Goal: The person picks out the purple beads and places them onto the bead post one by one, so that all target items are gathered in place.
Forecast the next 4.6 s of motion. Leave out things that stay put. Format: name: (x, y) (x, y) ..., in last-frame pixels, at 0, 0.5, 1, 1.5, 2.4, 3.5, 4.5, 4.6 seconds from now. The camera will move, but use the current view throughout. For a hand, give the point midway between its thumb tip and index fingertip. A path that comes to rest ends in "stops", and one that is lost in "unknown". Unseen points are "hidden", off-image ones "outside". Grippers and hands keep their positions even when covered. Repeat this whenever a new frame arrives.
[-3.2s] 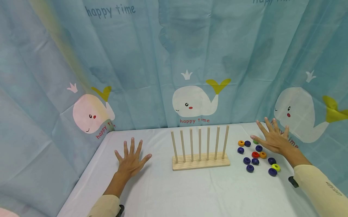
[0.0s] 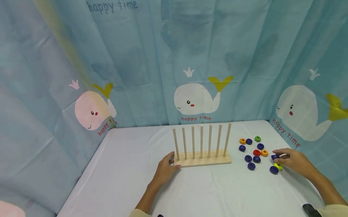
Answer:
purple bead: (275, 157) (273, 155) (268, 152) (260, 148) (249, 143) (235, 138) (218, 135) (215, 135)
right hand: (272, 159) (270, 158) (264, 154) (257, 150) (246, 145) (233, 141) (216, 137) (213, 137)

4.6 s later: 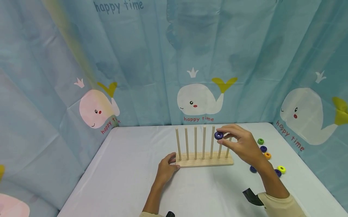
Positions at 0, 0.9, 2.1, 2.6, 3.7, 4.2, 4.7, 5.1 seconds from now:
purple bead: (219, 136) (200, 130) (185, 126) (182, 127) (178, 127) (177, 130) (180, 159) (180, 159)
right hand: (216, 138) (196, 132) (182, 128) (178, 128) (173, 129) (173, 129) (178, 128) (186, 127)

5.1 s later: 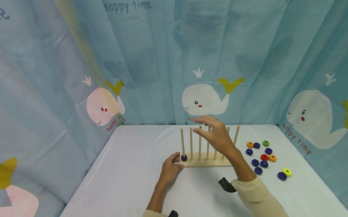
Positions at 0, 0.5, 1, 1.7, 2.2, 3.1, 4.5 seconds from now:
right hand: (191, 126) (204, 129) (218, 134) (240, 143) (257, 151) (275, 167) (280, 175)

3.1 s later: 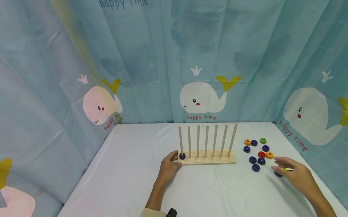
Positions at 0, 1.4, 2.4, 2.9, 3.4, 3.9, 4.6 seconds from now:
purple bead: (278, 174) (278, 174) (275, 175) (276, 175) (275, 169) (271, 160) (261, 148)
right hand: (272, 164) (277, 172) (272, 179) (272, 178) (272, 171) (268, 161) (259, 148)

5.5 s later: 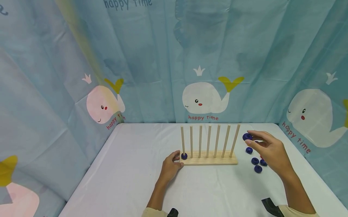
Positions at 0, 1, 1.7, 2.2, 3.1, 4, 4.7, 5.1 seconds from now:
purple bead: (247, 137) (228, 131) (214, 129) (206, 127) (192, 126) (184, 127) (183, 125) (184, 153)
right hand: (246, 139) (226, 133) (211, 131) (203, 129) (189, 127) (180, 128) (179, 127) (181, 125)

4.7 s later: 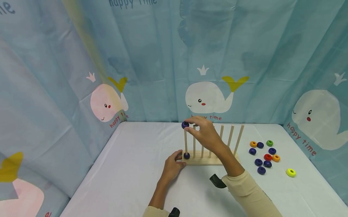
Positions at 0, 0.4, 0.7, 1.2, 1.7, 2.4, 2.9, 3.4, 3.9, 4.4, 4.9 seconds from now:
purple bead: (185, 125) (186, 153) stops
right hand: (182, 127) (184, 125) (190, 124) (203, 125) (219, 128) (241, 129) (253, 128) (261, 129) (268, 134) (270, 140) (272, 146)

